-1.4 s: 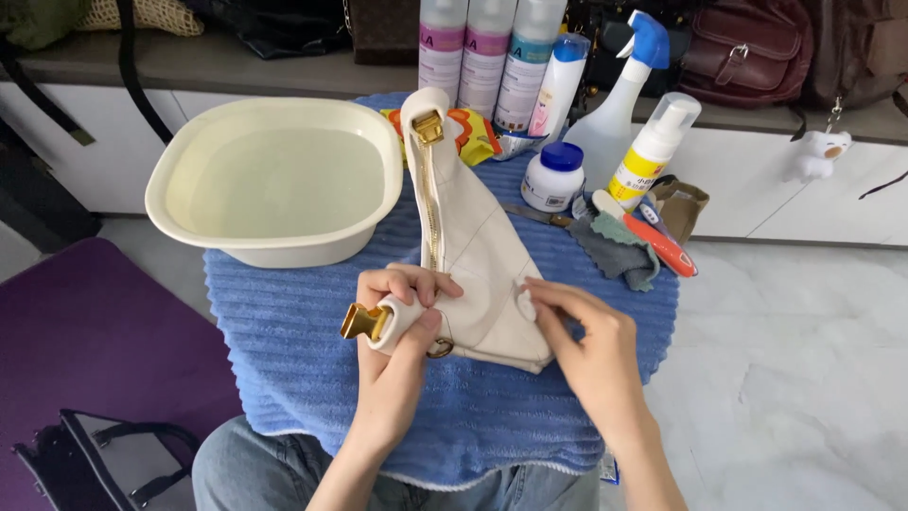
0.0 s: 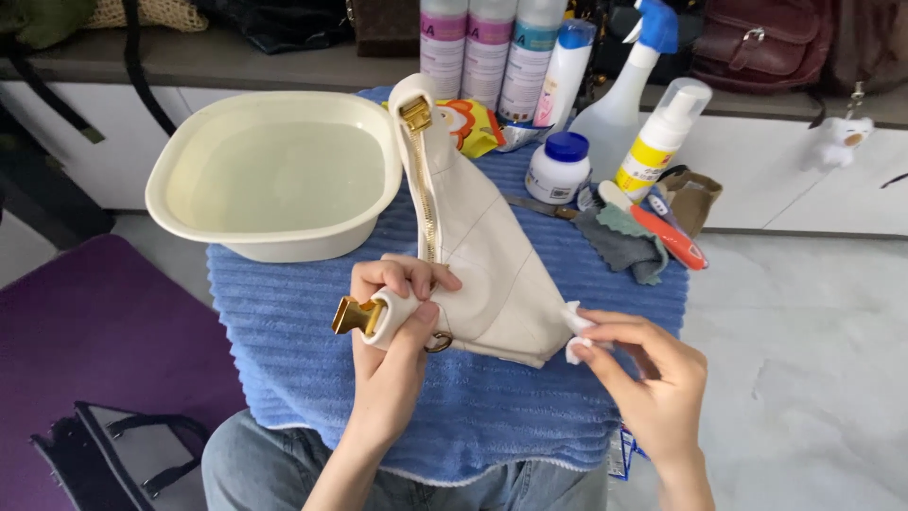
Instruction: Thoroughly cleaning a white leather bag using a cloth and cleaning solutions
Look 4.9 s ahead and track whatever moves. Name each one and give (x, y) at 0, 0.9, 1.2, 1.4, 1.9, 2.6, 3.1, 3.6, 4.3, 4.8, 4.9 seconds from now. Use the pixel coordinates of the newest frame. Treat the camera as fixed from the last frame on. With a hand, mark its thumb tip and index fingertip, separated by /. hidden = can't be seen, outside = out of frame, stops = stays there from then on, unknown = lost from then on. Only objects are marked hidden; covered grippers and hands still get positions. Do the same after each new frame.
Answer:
white leather bag: (480, 265) (460, 258) (448, 246) (446, 247) (444, 245) (448, 263) (429, 236) (418, 257) (415, 245) stops
white cleaning wipe: (576, 329) (572, 326) (445, 298) (414, 305) (454, 285) (521, 318) (409, 275) (127, 184) (134, 245) (149, 228) (145, 235)
left hand: (429, 305)/(405, 294) (395, 306)/(370, 301) (393, 318)/(361, 315) (391, 324)/(358, 321) (392, 321)/(365, 320) (388, 336)/(360, 333) (375, 335)/(358, 333) (371, 339)/(360, 338) (369, 337)/(359, 337) (380, 344)/(361, 342) (380, 345)/(361, 340)
right hand: (577, 346)/(585, 338) (587, 344)/(573, 313) (486, 315)/(448, 292) (420, 354)/(409, 279) (463, 331)/(484, 292) (518, 341)/(515, 337) (445, 247)/(446, 249) (130, 117)/(160, 131) (138, 201)/(148, 220) (196, 230)/(202, 229) (212, 232)/(195, 228)

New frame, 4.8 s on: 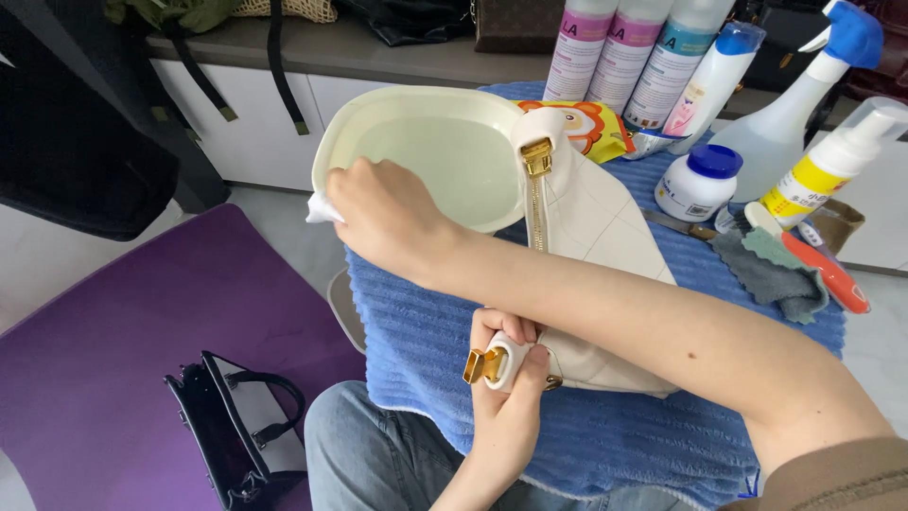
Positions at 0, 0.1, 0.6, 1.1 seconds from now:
white leather bag: (593, 255) (591, 255) (614, 299) (695, 295)
left hand: (539, 350)/(519, 344) (537, 350)/(518, 342) (541, 344)/(525, 342) (624, 317)/(562, 308)
right hand: (353, 214)/(362, 213) (367, 216)/(360, 213) (467, 154)/(475, 127) (710, 192)/(722, 113)

